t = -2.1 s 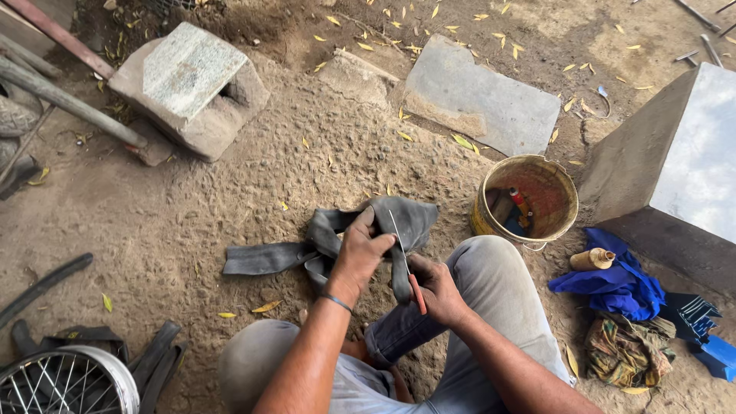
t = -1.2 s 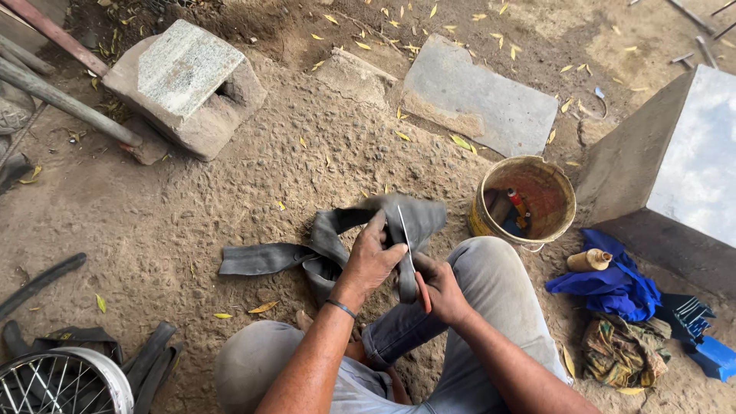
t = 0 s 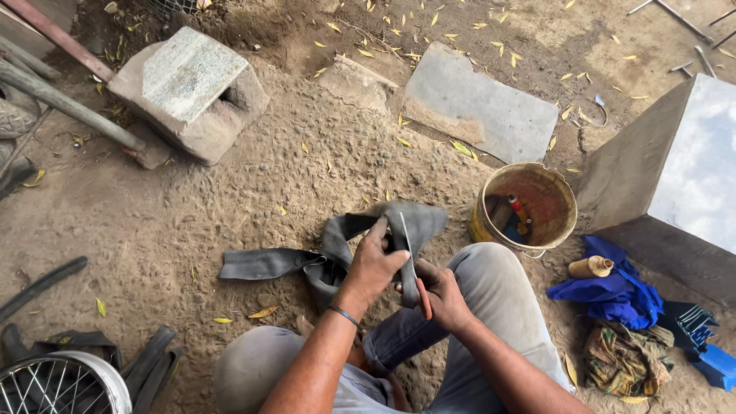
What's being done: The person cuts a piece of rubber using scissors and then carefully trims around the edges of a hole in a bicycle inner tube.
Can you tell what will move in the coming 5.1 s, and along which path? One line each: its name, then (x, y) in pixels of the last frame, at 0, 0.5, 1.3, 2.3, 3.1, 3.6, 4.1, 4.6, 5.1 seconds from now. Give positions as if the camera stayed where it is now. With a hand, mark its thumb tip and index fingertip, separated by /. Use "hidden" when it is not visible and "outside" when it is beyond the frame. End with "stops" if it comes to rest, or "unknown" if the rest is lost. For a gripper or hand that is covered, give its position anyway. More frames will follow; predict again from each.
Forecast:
left hand: (403, 251)/(394, 218) (402, 245)/(399, 210) (393, 244)/(392, 207) (400, 244)/(400, 217) (405, 244)/(400, 204) (402, 235)/(400, 204) (402, 238)/(397, 206) (406, 241)/(405, 209) (400, 235)/(394, 206)

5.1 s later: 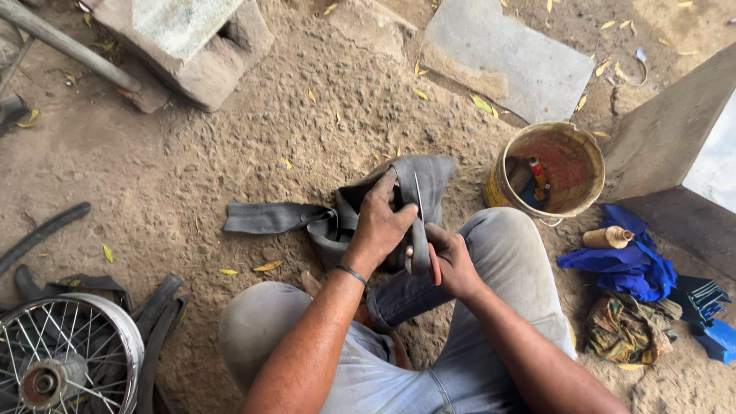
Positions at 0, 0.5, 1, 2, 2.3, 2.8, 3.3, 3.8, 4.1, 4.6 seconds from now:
grey rubber inner tube: (409, 187) (416, 194) (410, 195) (415, 194) (416, 190) (407, 206) (409, 197) (414, 202) stops
left hand: (414, 208)/(409, 176) (420, 215)/(421, 196) (414, 209)/(413, 190) (418, 211)/(410, 174) (414, 211)/(405, 169) (415, 213)/(413, 187) (413, 222)/(413, 193) (418, 228)/(419, 198) (411, 222)/(408, 188) (417, 226)/(413, 189)

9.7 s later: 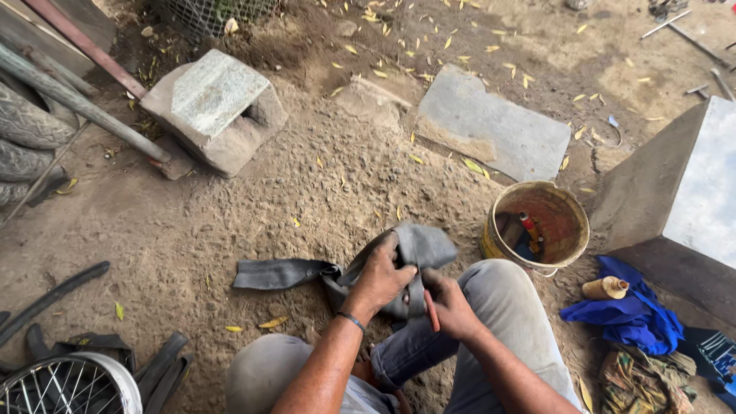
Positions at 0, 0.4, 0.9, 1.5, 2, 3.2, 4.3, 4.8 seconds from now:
red-handled scissors: (427, 292) (424, 293) (418, 291) (419, 288) (425, 277) (427, 285) (417, 290) (428, 284)
grey rubber inner tube: (412, 250) (408, 246) (405, 245) (406, 247) (410, 230) (417, 244) (404, 248) (416, 247)
left hand: (411, 266)/(408, 242) (405, 261)/(399, 235) (405, 262)/(401, 238) (407, 257)/(404, 234) (406, 249)/(400, 220) (412, 260)/(408, 239) (407, 261)/(403, 229) (412, 266)/(410, 242)
right hand: (416, 294)/(409, 289) (407, 301)/(407, 294) (419, 295)/(408, 285) (418, 291)/(411, 286) (422, 284)/(419, 276) (423, 294)/(415, 286) (417, 290)/(410, 276) (412, 292)/(407, 283)

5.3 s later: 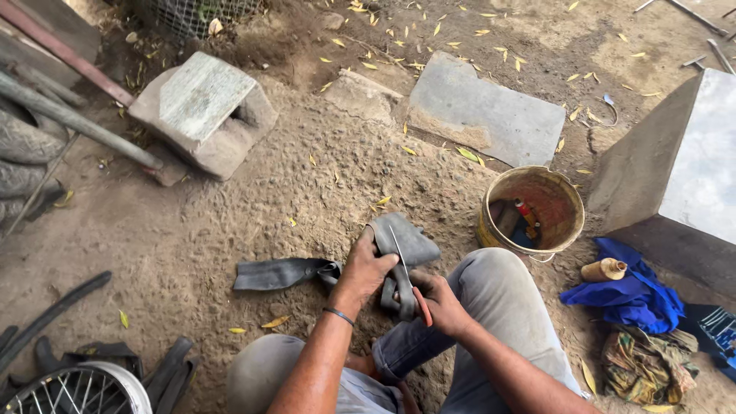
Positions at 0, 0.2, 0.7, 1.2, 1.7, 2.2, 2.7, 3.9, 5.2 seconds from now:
left hand: (398, 256)/(395, 228) (401, 259)/(399, 234) (402, 262)/(401, 235) (394, 256)/(392, 232) (399, 260)/(393, 230) (394, 256)/(379, 224) (397, 256)/(385, 218) (391, 252)/(372, 211) (393, 255)/(389, 225)

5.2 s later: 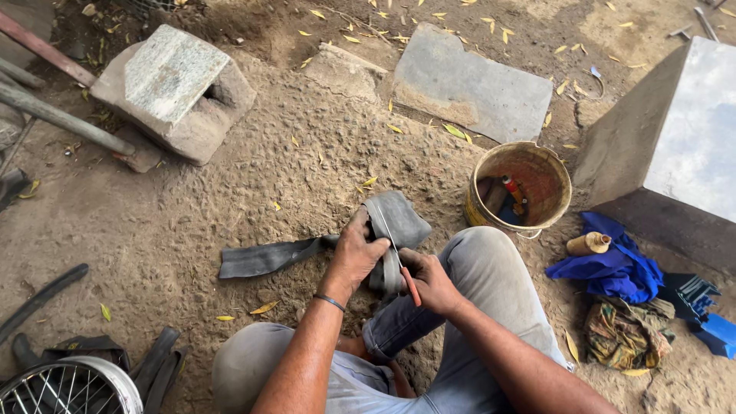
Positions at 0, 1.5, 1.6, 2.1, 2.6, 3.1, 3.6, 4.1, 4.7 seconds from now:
right hand: (397, 277)/(399, 270) (402, 277)/(397, 264) (403, 277)/(395, 263) (399, 276)/(388, 261) (389, 270)/(386, 262) (396, 273)/(390, 267) (391, 273)/(390, 266) (392, 271)/(394, 263) (397, 273)/(398, 268)

